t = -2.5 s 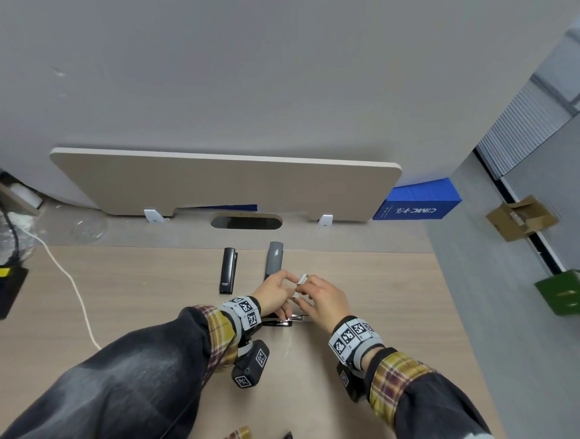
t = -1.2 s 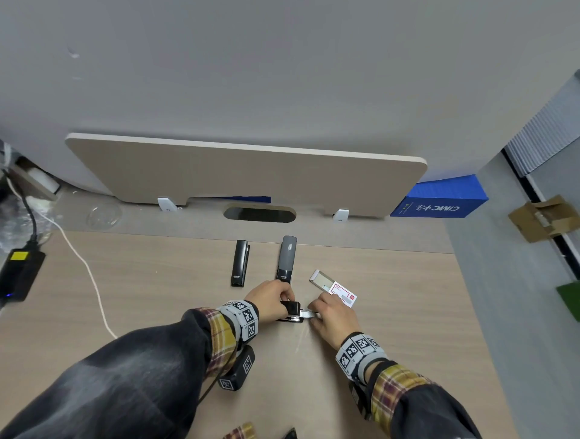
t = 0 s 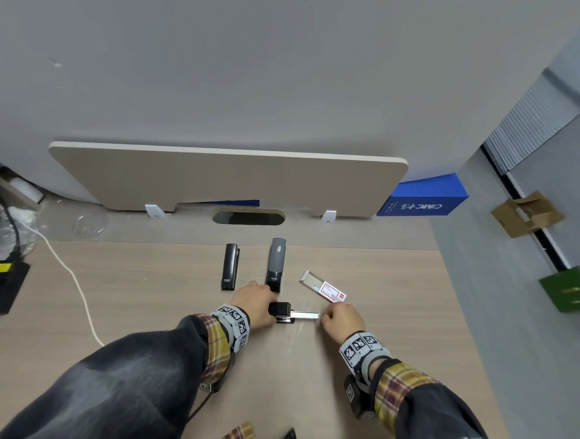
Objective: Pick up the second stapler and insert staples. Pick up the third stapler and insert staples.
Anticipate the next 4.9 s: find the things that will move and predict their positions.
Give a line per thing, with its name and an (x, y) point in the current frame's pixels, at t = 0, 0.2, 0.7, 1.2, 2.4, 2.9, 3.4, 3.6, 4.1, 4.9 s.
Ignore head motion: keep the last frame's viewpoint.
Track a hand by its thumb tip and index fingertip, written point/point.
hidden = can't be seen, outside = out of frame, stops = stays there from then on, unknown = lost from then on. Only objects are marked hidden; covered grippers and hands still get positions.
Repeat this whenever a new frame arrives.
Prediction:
glossy black stapler: (276, 312) (273, 312) (273, 311) (271, 308) (254, 255) (256, 262) stops
slim black stapler: (230, 266) (230, 266) (230, 266) (230, 266) (230, 266) (230, 281) (229, 298) (241, 321) (289, 325) (290, 326)
left hand: (274, 316)/(271, 307) (265, 317)/(262, 307) (265, 317)/(260, 304) (265, 315)/(259, 301) (256, 261)/(249, 263) (246, 248)/(234, 249) (216, 300)/(221, 289) (234, 326)/(233, 315) (281, 326)/(282, 317) (268, 312)/(266, 312)
right hand: (329, 315)/(325, 320) (323, 315)/(319, 321) (298, 323)/(287, 321) (299, 325)/(288, 315) (285, 271)/(279, 275) (278, 266)/(273, 270) (277, 286)/(270, 290) (260, 320)/(256, 306) (299, 336)/(300, 321) (322, 298)/(323, 287)

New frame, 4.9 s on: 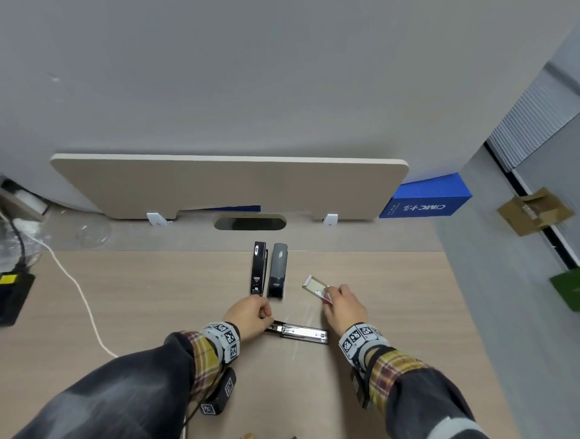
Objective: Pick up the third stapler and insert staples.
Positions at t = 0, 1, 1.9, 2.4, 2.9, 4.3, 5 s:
small red and white staple box: (322, 291) (321, 296) (323, 295) (324, 294) (322, 309) (322, 298) (314, 298)
silver staple strip: hidden hidden hidden hidden (300, 311) (294, 293) hidden
left hand: (271, 319)/(270, 319) (296, 307)/(294, 311) (306, 301)/(311, 290) (304, 302)/(306, 299) (302, 313)/(301, 305) (295, 294)/(293, 300) (299, 298)/(306, 303)
right hand: (326, 304)/(326, 293) (339, 302)/(314, 279) (330, 307)/(329, 290) (324, 305)/(324, 290) (321, 322)/(319, 306) (320, 308)/(317, 290) (309, 307)/(306, 288)

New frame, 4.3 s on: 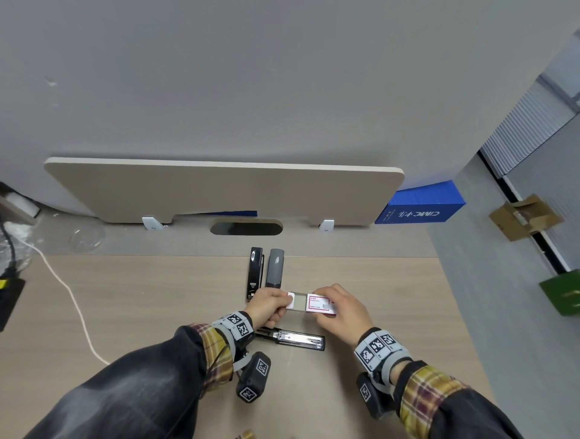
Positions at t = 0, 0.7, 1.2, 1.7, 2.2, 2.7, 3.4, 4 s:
small red and white staple box: (318, 304) (310, 304) (323, 285) (318, 288) stops
silver staple strip: (290, 300) hidden hidden (292, 301) (309, 316) (300, 339) stops
left hand: (291, 300)/(288, 307) (295, 304)/(302, 310) (275, 299)/(285, 295) (288, 308)/(295, 291) (291, 323)/(298, 319) (279, 331)/(290, 333) stops
right hand: (315, 315)/(313, 297) (304, 313)/(302, 294) (313, 288)/(330, 284) (303, 304)/(297, 293) (313, 318)/(312, 314) (318, 342)/(322, 341) (315, 348)/(319, 351) (319, 353)/(326, 357)

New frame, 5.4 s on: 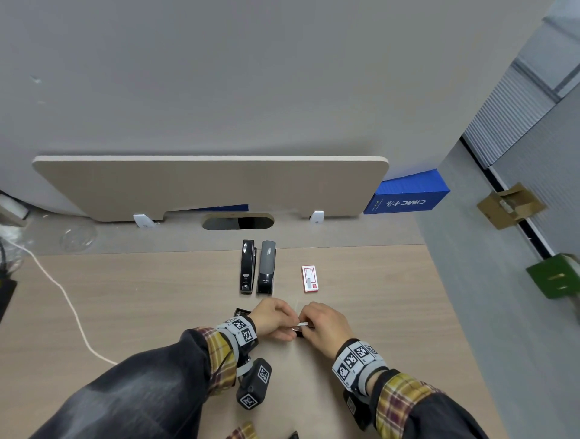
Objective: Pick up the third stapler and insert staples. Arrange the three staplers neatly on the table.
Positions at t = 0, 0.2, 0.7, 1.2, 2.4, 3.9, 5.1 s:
slim black stapler: (295, 332) (295, 332) (290, 329) (289, 329) (288, 329) (300, 330) (222, 271)
silver staple strip: (302, 324) (301, 323) (290, 326) (290, 326) (287, 326) hidden hidden
left hand: (296, 322)/(295, 320) (296, 323)/(293, 319) (279, 323)/(281, 317) (278, 326)/(284, 320) (276, 325)/(284, 321) (297, 333)/(291, 322) (231, 265)/(216, 263)
right hand: (302, 325)/(303, 323) (301, 327)/(301, 323) (306, 335)/(312, 335) (304, 331)/(310, 331) (304, 338)/(294, 332) (328, 331)/(327, 333) (265, 266)/(273, 264)

